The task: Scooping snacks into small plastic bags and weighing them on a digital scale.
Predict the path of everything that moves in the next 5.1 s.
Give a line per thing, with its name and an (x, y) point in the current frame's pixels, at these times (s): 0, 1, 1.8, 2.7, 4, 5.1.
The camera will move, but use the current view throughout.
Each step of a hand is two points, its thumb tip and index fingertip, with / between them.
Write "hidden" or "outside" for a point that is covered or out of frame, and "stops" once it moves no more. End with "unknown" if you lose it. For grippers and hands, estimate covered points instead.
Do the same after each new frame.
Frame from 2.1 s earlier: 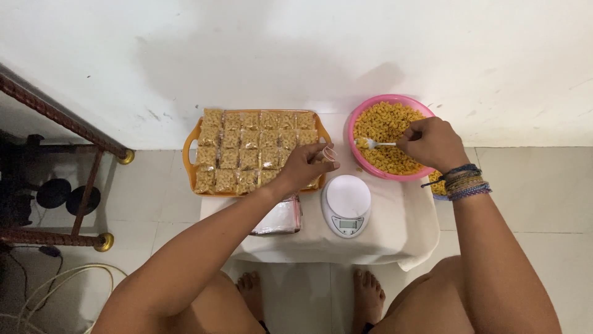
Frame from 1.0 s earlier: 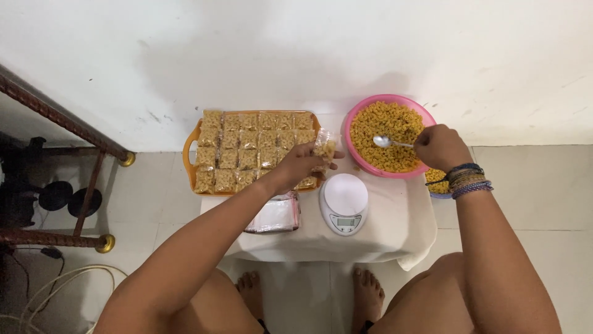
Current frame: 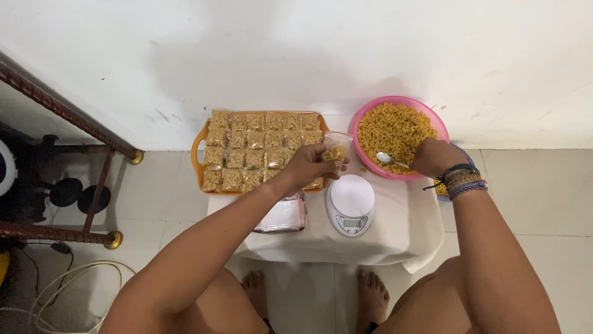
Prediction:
small clear zip bag: (336, 149) (332, 156) (344, 167) (354, 187) (355, 194) (355, 194)
left hand: (340, 167)/(342, 151) (338, 148)/(343, 146) (346, 179)/(349, 161) (354, 200)/(354, 169) (303, 177)/(304, 154) (296, 184)/(298, 159)
right hand: (413, 166)/(417, 166) (397, 147)/(399, 144) (382, 159)/(380, 146) (359, 178)/(354, 171) (392, 163)/(388, 157) (371, 177)/(366, 172)

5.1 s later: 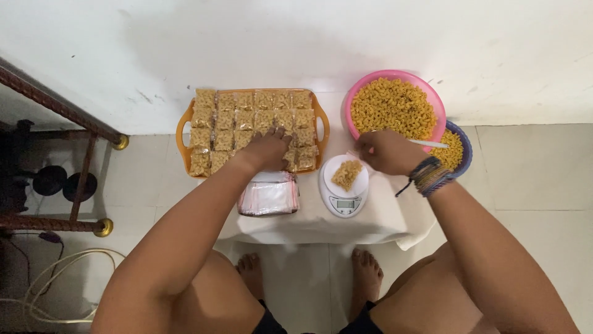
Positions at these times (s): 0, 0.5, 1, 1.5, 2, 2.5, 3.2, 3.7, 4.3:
small clear zip bag: (347, 173) (344, 174) (339, 138) (337, 139) (332, 133) (331, 136) (337, 142) (337, 144) (336, 149)
left hand: (287, 164)/(289, 139) (288, 161)/(292, 134) (340, 158)/(331, 114) (340, 148)/(343, 133) (338, 143)/(340, 133) (337, 130)/(339, 129) (346, 133)/(348, 129) (348, 139)/(350, 131) (348, 144)/(352, 131)
right hand: (363, 154)/(358, 150) (359, 161)/(355, 156) (356, 135)/(350, 122) (350, 132)/(349, 109) (385, 133)/(394, 131) (380, 126)/(383, 124) (353, 130)/(354, 126) (352, 129)/(352, 124) (342, 134)/(342, 130)

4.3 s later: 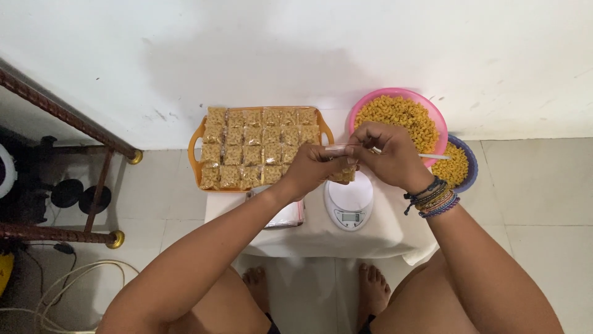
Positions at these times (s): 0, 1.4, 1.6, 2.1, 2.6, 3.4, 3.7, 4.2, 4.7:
small clear zip bag: (341, 165) (346, 161) (347, 160) (340, 151) (314, 136) (206, 176) stops
left hand: (352, 160)/(356, 148) (352, 181)/(354, 151) (353, 179)/(349, 131) (341, 167)/(338, 143) (314, 145)/(309, 129) (204, 174)/(197, 169) (205, 174)/(200, 167) (206, 173)/(204, 172) (204, 166)/(195, 167)
right hand: (347, 151)/(346, 147) (355, 147)/(353, 130) (351, 150)/(349, 135) (352, 142)/(348, 135) (359, 139)/(357, 121) (365, 141)/(363, 131) (365, 143)/(363, 133) (365, 148)/(360, 137) (361, 148)/(357, 139)

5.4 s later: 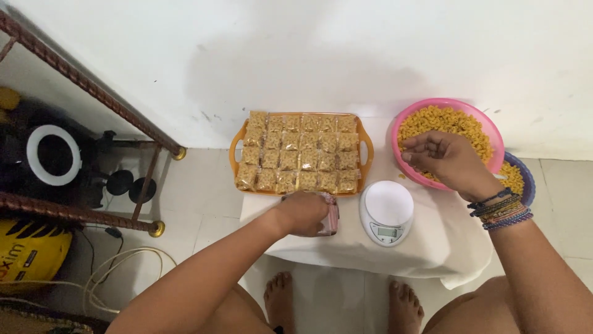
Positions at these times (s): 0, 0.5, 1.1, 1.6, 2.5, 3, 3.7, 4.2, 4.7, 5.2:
metal spoon: (482, 173) (482, 173) (482, 173) (482, 173) (482, 173) (482, 173) (478, 144) (465, 162) (462, 154) (433, 164)
small clear zip bag: (317, 213) (319, 200) (362, 172) (364, 161) (373, 162) (372, 157) (363, 159) (360, 162) (362, 164) (370, 172)
left hand: (318, 227)/(310, 222) (325, 207)/(321, 201) (364, 183)/(360, 172) (363, 159)/(362, 156) (387, 172)/(389, 143) (385, 172)/(381, 136) (381, 174)/(367, 143) (370, 177)/(368, 144) (373, 176)/(368, 144) (385, 185)/(380, 153)
right hand: (407, 160)/(403, 149) (410, 160)/(407, 150) (372, 169)/(370, 171) (374, 161)/(374, 161) (391, 158)/(379, 161) (452, 148)/(452, 147) (482, 152)/(480, 148) (467, 160)/(466, 166) (462, 155)/(464, 159) (415, 168)/(420, 166)

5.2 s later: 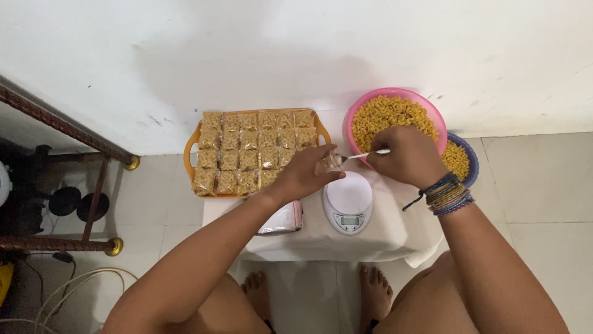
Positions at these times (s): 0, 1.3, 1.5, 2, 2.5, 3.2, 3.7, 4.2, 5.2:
metal spoon: (361, 155) (405, 149) (404, 144) (368, 148) (363, 140) (401, 148) (390, 141) (354, 149) (400, 148)
small clear zip bag: (327, 164) (318, 153) (317, 153) (323, 160) (323, 158) (321, 148) (321, 154) (325, 160) (319, 150)
left hand: (342, 176)/(336, 144) (328, 165)/(322, 138) (329, 164)/(321, 138) (335, 172)/(326, 144) (335, 169)/(327, 145) (336, 162)/(330, 133) (334, 165)/(331, 139) (338, 172)/(334, 146) (334, 160)/(327, 135)
right hand: (369, 157)/(373, 154) (412, 144)/(418, 148) (415, 141)/(420, 146) (385, 149)/(390, 149) (386, 141)/(383, 133) (415, 143)/(414, 150) (406, 137)/(410, 141) (372, 149)/(370, 145) (417, 142)/(415, 147)

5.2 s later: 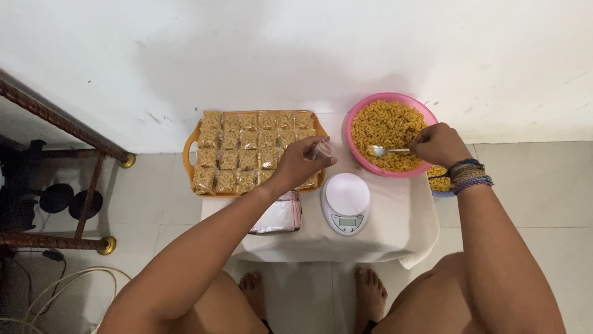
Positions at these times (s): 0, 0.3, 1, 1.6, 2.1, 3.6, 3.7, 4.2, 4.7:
metal spoon: (401, 150) (399, 142) (370, 140) (401, 154) (397, 144) (396, 155) (395, 154) (399, 147) (380, 144)
right hand: (415, 146)/(413, 151) (413, 139)/(415, 145) (388, 141)/(389, 137) (410, 150)/(409, 149) (407, 139)/(413, 146) (405, 152)/(404, 152) (405, 151)/(404, 152) (409, 141)/(417, 150) (396, 143)/(400, 145)

